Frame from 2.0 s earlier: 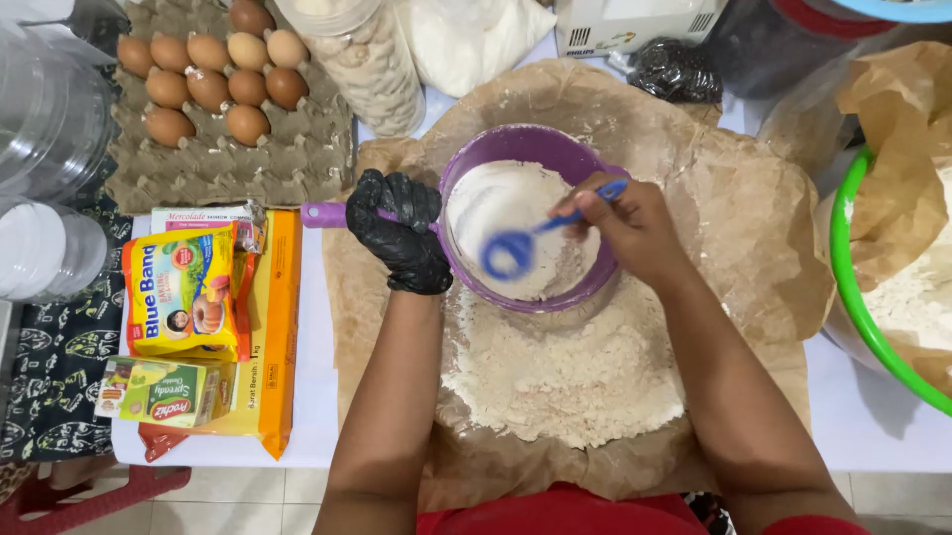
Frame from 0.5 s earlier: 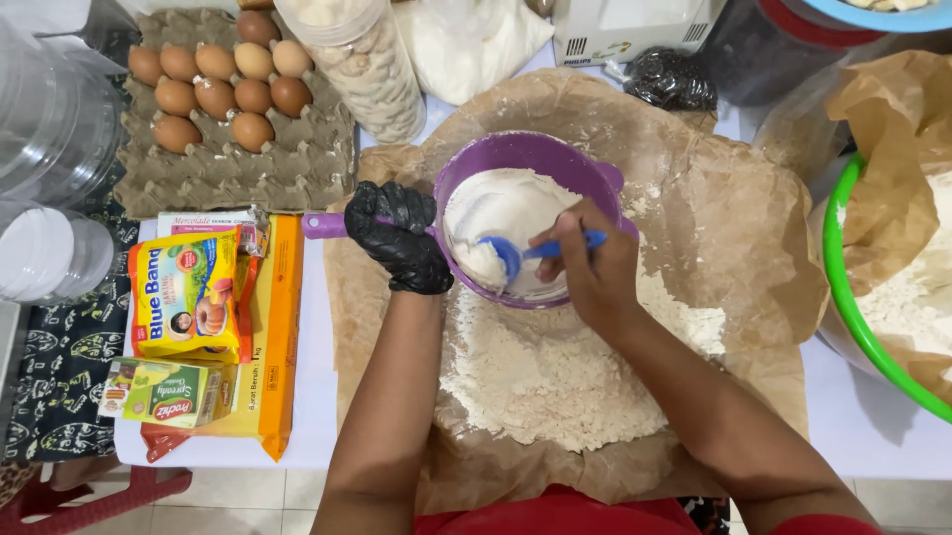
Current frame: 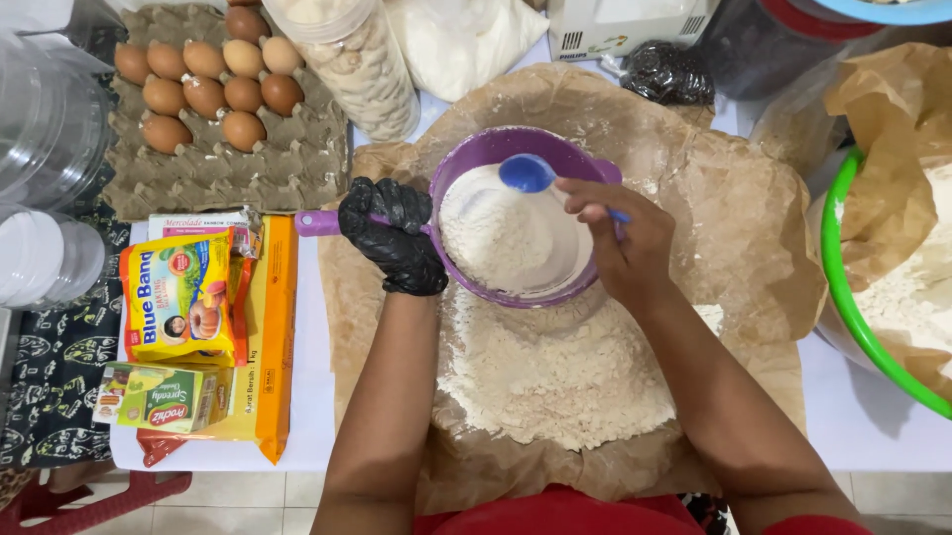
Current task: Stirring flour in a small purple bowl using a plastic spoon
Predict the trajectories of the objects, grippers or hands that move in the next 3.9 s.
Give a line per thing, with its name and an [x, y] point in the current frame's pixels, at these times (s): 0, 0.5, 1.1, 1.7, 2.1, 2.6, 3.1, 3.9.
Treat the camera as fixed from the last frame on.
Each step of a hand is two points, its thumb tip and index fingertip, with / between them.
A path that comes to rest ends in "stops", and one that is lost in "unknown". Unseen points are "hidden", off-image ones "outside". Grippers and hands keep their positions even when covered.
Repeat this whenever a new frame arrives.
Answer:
blue plastic measuring spoon: [558, 187] [554, 178] [566, 192] [522, 219] [497, 213] [556, 239] [551, 170] [545, 255]
left hand: [351, 222]/[381, 223] [352, 221]/[382, 219] [364, 186]/[381, 215] [353, 189]/[383, 215] [349, 189]/[385, 215] [357, 185]/[378, 213] [357, 188]/[377, 215] [341, 201]/[382, 218]
right hand: [585, 201]/[569, 208] [596, 165]/[577, 180] [598, 169]/[581, 188] [559, 198]/[546, 218] [518, 222]/[508, 227] [600, 179]/[581, 215] [571, 189]/[553, 185] [563, 227]/[552, 249]

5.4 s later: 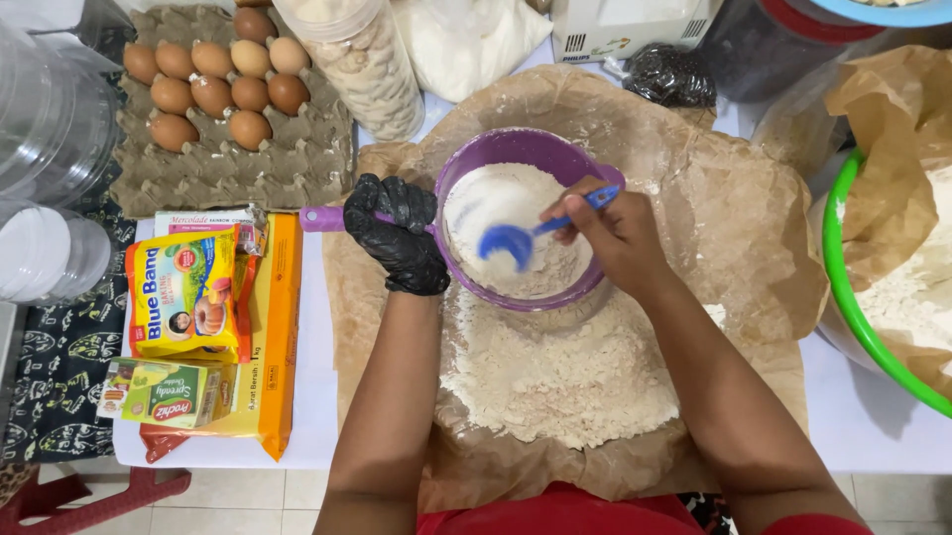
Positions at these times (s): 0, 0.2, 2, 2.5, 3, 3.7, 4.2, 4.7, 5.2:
blue plastic measuring spoon: [543, 229] [556, 197] hidden hidden outside [539, 207] [571, 205] [552, 189] [540, 225]
right hand: [569, 196]/[555, 216] [580, 190]/[569, 200] unknown

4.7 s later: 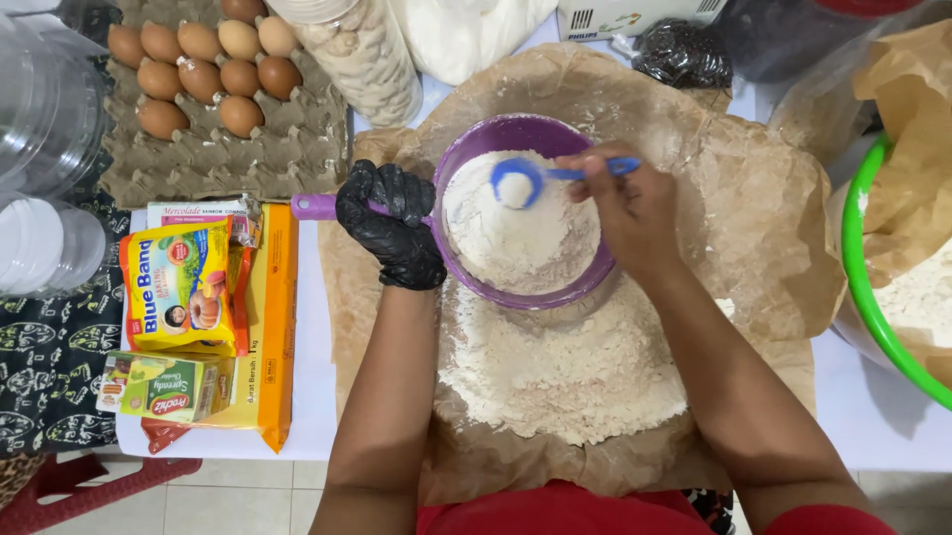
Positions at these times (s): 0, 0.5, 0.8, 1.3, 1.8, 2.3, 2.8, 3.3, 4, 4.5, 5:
purple plastic sieve with handle: [524, 211] [527, 215] [525, 214] [524, 213] [526, 215] [526, 216] [527, 216] [527, 215] [523, 207] [502, 158] [495, 144]
blue plastic measuring spoon: [555, 175] [542, 214] [550, 180] [562, 207] [560, 180] [539, 188] [528, 188] [531, 212] [699, 110] [636, 197] [643, 198]
left hand: [363, 173]/[378, 205] [364, 176]/[381, 209] [360, 176]/[378, 207] [359, 176]/[378, 209] [363, 173]/[380, 206] [356, 178]/[381, 208] [361, 176]/[382, 207] [358, 177]/[380, 206] [342, 186]/[358, 215] [317, 203]/[338, 231] [338, 220]/[353, 241]
right hand: [594, 158]/[579, 171] [572, 181]/[561, 200] [577, 174]/[563, 189] [590, 184]/[577, 198] [588, 175]/[573, 188] [565, 196]/[549, 204] [553, 207]/[534, 208] [556, 217]/[542, 223] [799, 123]/[756, 119] [598, 198]/[592, 194] [664, 203]/[644, 198]

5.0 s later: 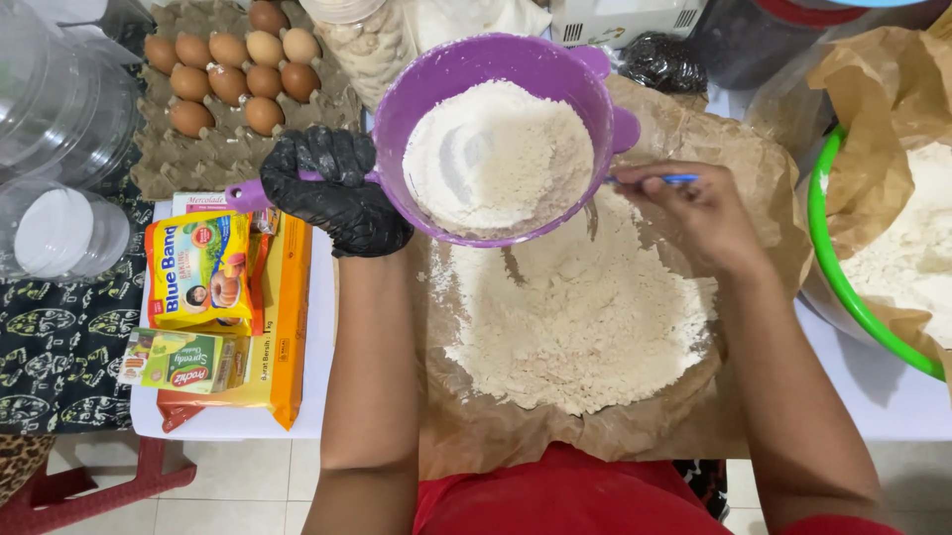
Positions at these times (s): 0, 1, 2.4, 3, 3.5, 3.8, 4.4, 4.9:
purple plastic sieve with handle: [492, 141] [481, 134] [532, 181] [532, 185] [525, 187] stops
blue plastic measuring spoon: [625, 178] [613, 159] [555, 120] [576, 159] [560, 206] [550, 176] [537, 151] [533, 160]
left hand: [347, 209]/[361, 229] [324, 218]/[343, 236] [388, 135]/[395, 168] [385, 142]/[396, 171] [369, 159]/[398, 188] [376, 155]/[398, 184] stops
right hand: [643, 182]/[626, 178] [629, 152]/[609, 156] [587, 122]/[582, 121] [575, 166]/[584, 162] [574, 164]/[565, 186] [587, 138]/[576, 162] [586, 148]/[551, 162] [577, 142]/[553, 165]

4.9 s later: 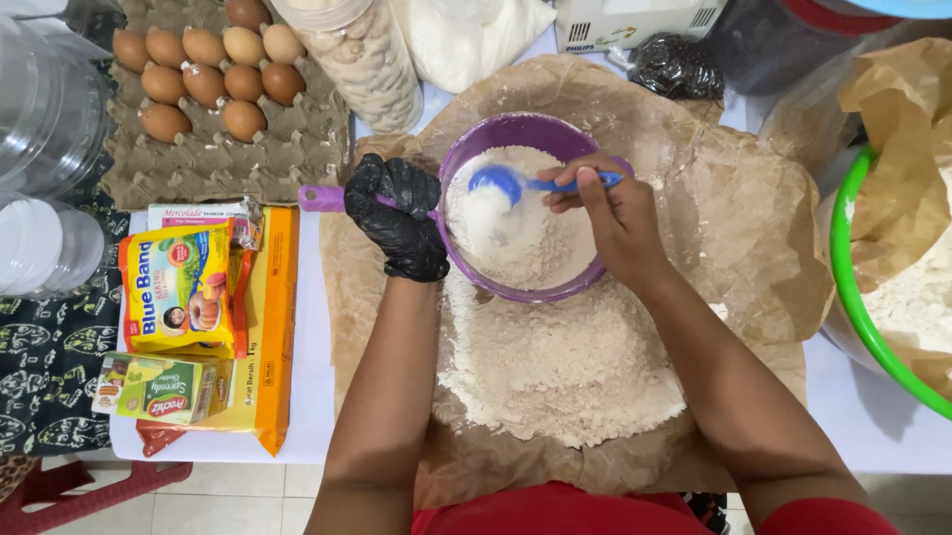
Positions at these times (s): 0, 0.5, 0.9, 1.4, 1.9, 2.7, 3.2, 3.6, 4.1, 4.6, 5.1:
blue plastic measuring spoon: [535, 184] [559, 215] [571, 192] [559, 209] [582, 192] [524, 201] [555, 234] [582, 218] [562, 168] [545, 180] [551, 213]
right hand: [584, 167]/[558, 189] [598, 179]/[575, 204] [605, 170]/[584, 187] [593, 183]/[575, 205] [642, 133]/[629, 163] [547, 207]/[531, 216] [591, 205]/[574, 235] [638, 149]/[620, 181] [602, 182]/[577, 188] [593, 157]/[573, 173] [586, 169]/[572, 192]

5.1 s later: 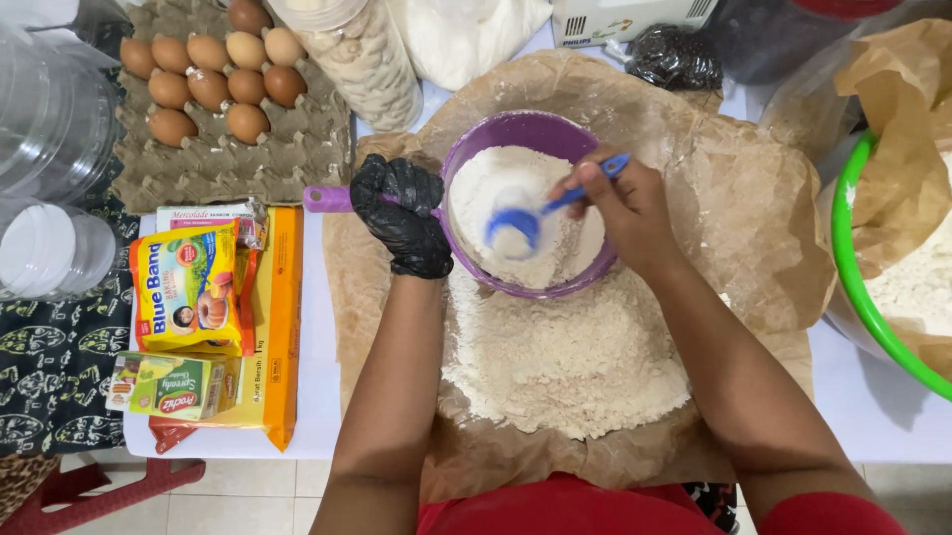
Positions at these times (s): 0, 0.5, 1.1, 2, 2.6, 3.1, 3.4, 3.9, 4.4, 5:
blue plastic measuring spoon: [549, 208] [565, 188] [555, 159] [574, 214] [585, 168] [582, 223] [559, 214] [551, 165] [570, 166] [551, 215]
right hand: [582, 164]/[569, 187] [603, 153]/[591, 176] [584, 155]/[567, 170] [600, 169]/[583, 190] [609, 166]/[607, 174] [587, 194]/[579, 225] [598, 153]/[589, 166] [586, 173]/[564, 178] [605, 143]/[585, 162] [587, 169]/[570, 194]

